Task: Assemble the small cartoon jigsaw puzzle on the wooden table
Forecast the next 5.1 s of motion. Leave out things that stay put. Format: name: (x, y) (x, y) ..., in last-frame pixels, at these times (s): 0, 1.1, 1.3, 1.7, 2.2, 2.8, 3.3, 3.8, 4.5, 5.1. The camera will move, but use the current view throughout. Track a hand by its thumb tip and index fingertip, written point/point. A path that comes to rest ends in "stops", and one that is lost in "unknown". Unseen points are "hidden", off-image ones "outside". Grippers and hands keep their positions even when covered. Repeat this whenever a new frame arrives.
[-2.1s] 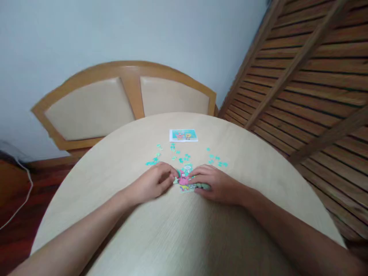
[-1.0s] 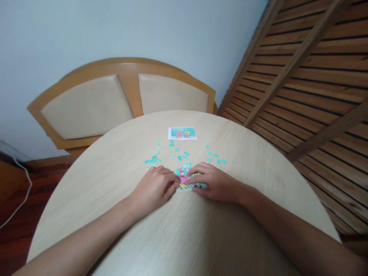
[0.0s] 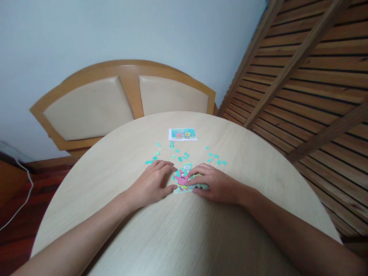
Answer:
left hand: (176, 186)/(177, 172) (164, 172)/(165, 171) (184, 190)/(189, 175) (183, 195)/(188, 187) (179, 194)/(185, 186) (194, 223)/(204, 201) stops
right hand: (194, 189)/(184, 185) (199, 168)/(194, 155) (196, 169)/(188, 159) (199, 165)/(191, 159) (207, 173)/(204, 177) (206, 176)/(206, 174) (207, 181)/(204, 178) (202, 175)/(196, 180) (200, 176)/(195, 175) (200, 178)/(199, 179)

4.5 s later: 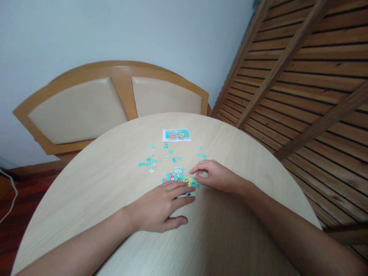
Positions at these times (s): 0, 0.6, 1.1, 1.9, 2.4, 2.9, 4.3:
partly assembled cartoon jigsaw puzzle: (179, 181) (179, 181) (180, 181) (182, 184) (182, 184) (180, 185) (181, 193)
pale green puzzle piece: (152, 170) (152, 170) (152, 170) (152, 170) (152, 170) (152, 170) (171, 177)
left hand: (188, 224)/(198, 201) (187, 222)/(197, 201) (188, 220)/(198, 196) (143, 160)/(140, 159) (151, 158)/(152, 157) (151, 159)/(154, 157) (171, 175)/(174, 174)
right hand: (194, 176)/(190, 176) (194, 178)/(193, 179) (193, 175)/(193, 177) (196, 167)/(193, 162) (195, 169)/(191, 163) (188, 186)/(181, 175) (188, 195)/(179, 185)

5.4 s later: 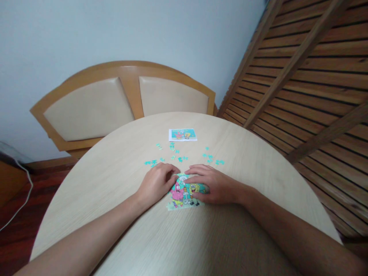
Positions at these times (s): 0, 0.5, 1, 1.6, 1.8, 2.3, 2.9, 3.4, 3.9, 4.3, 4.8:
partly assembled cartoon jigsaw puzzle: (187, 193) (187, 193) (188, 191) (188, 190) (188, 190) (188, 190) (191, 184) (191, 184) (191, 185) stops
left hand: (176, 175)/(178, 175) (175, 180)/(180, 180) (176, 186)/(183, 181) (168, 170)/(173, 169) (161, 164)/(163, 159) (153, 155)/(152, 156) (162, 159)/(159, 150) (164, 162)/(165, 154) (164, 162)/(170, 159) (171, 170)/(176, 165) (172, 173)/(180, 166)
right hand: (194, 196)/(184, 184) (194, 196)/(184, 181) (194, 194)/(185, 179) (195, 194)/(186, 179) (194, 194)/(185, 179) (195, 193)/(186, 179) (197, 182)/(189, 174) (197, 182)/(189, 174) (197, 183)/(189, 176) (196, 186)/(187, 177) (197, 187)/(188, 177)

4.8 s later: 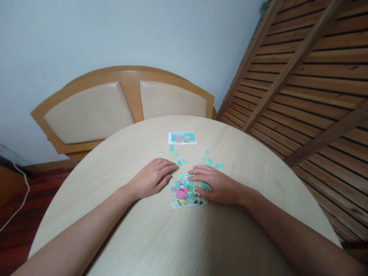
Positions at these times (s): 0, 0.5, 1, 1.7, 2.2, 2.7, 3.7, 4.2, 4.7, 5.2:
partly assembled cartoon jigsaw puzzle: (190, 192) (191, 191) (200, 181) (199, 181) (197, 182) (197, 182) (189, 184) stops
teal puzzle piece: (180, 163) hidden hidden (177, 185) (178, 186) (176, 187) (172, 190) (186, 184) (206, 179) (204, 181)
left hand: (172, 177)/(180, 170) (174, 183)/(182, 170) (175, 189)/(181, 186) (178, 187)/(183, 183) (176, 187)/(180, 181) (177, 191)/(177, 186) (173, 188)/(174, 193) (186, 189)/(184, 187) (188, 212)/(198, 195) (187, 212)/(199, 195)
right hand: (196, 191)/(187, 181) (197, 190)/(188, 181) (204, 179)/(199, 174) (202, 181)/(196, 174) (201, 181)/(195, 175) (200, 181)/(195, 174) (206, 178)/(192, 182) (189, 187)/(180, 182) (208, 177)/(201, 174) (207, 179)/(200, 179)

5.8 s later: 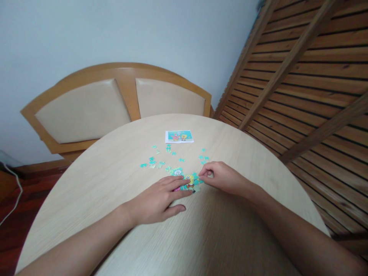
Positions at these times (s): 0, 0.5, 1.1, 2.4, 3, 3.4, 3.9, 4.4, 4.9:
teal puzzle piece: (168, 149) (168, 149) (168, 149) (162, 149) (170, 161) (170, 183) stops
left hand: (185, 210)/(196, 194) (180, 192)/(187, 179) (160, 167)/(161, 165) (159, 149)/(160, 149) (168, 163)/(171, 160) (169, 181)/(174, 184) (174, 184)/(177, 184) (175, 182)/(173, 183) (173, 181)/(177, 183)
right hand: (201, 177)/(200, 179) (202, 176)/(200, 178) (209, 164)/(207, 162) (191, 180)/(189, 177) (192, 186)/(185, 179) stops

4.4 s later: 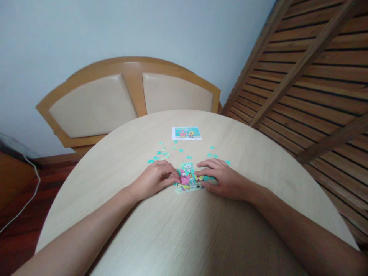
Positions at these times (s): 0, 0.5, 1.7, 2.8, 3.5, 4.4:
left hand: (183, 180)/(180, 181) (180, 179)/(184, 181) (177, 177)/(183, 174) (155, 157)/(155, 154) (162, 157)/(164, 155) (159, 162)/(158, 163)
right hand: (201, 184)/(194, 176) (202, 184)/(194, 176) (202, 184)/(194, 176) (203, 175)/(199, 170) (219, 160)/(215, 160) (224, 160)/(220, 160)

